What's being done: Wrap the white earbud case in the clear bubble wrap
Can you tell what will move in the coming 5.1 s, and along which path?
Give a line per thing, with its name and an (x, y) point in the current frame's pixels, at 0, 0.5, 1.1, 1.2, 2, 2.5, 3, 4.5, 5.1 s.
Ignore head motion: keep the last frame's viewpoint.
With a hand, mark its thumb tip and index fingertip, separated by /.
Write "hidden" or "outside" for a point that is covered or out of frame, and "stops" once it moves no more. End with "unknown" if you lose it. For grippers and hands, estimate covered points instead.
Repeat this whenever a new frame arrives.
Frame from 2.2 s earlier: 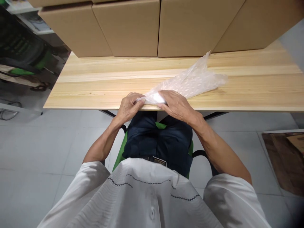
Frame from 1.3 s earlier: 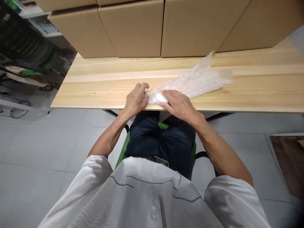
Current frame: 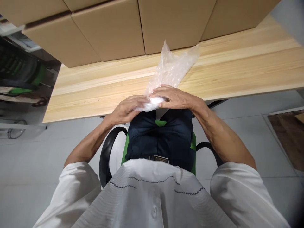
clear bubble wrap sheet: (168, 73) (172, 71) (175, 70) (175, 70) (177, 71) (179, 71) (178, 71) (146, 32) (138, 29)
white earbud case: (156, 101) (156, 100) (158, 97) (157, 97) (157, 96) (157, 94) (158, 96) (143, 87) (148, 87)
left hand: (142, 112)/(145, 111) (156, 94)/(151, 95) (160, 88)/(153, 86) (160, 88)/(154, 84) (156, 88)/(152, 77) (161, 97)/(157, 90) (162, 102)/(160, 91) (143, 75)/(137, 78) (149, 72)/(145, 76)
right hand: (158, 106)/(148, 101) (158, 105)/(152, 104) (158, 103)/(150, 82) (158, 103)/(152, 79) (157, 101)/(152, 88) (159, 101)/(154, 84) (164, 101)/(154, 87) (147, 84)/(147, 78) (149, 77)/(148, 78)

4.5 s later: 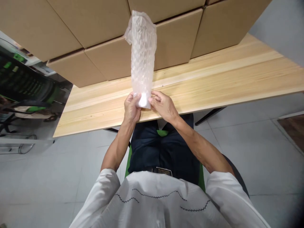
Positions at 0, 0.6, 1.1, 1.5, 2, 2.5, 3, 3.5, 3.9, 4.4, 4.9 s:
clear bubble wrap sheet: (143, 58) (136, 57) (142, 62) (157, 67) (164, 79) (162, 89) (162, 93) (158, 95) (162, 97) (163, 100) (164, 98)
left hand: (142, 91)/(137, 94) (147, 88)/(144, 92) (144, 86)/(144, 90) (140, 81)/(143, 93) (149, 83)/(143, 90) (146, 88)/(141, 93) (147, 88)/(142, 95) (148, 86)/(140, 93) (149, 88)/(143, 96) stops
right hand: (146, 98)/(146, 93) (147, 92)/(147, 93) unknown

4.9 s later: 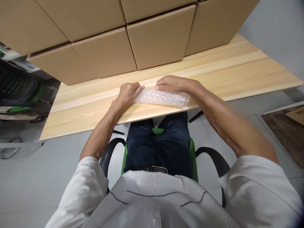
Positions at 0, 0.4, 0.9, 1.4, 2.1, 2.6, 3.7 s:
clear bubble wrap sheet: (159, 97) (152, 92) (158, 88) (157, 89) (155, 93) (154, 94) (160, 93)
right hand: (154, 90)/(161, 90) (149, 84)/(154, 86) (145, 92)/(145, 88) (146, 88)/(148, 87) (146, 86)/(150, 88) (152, 83)/(156, 85) (179, 76)/(180, 78)

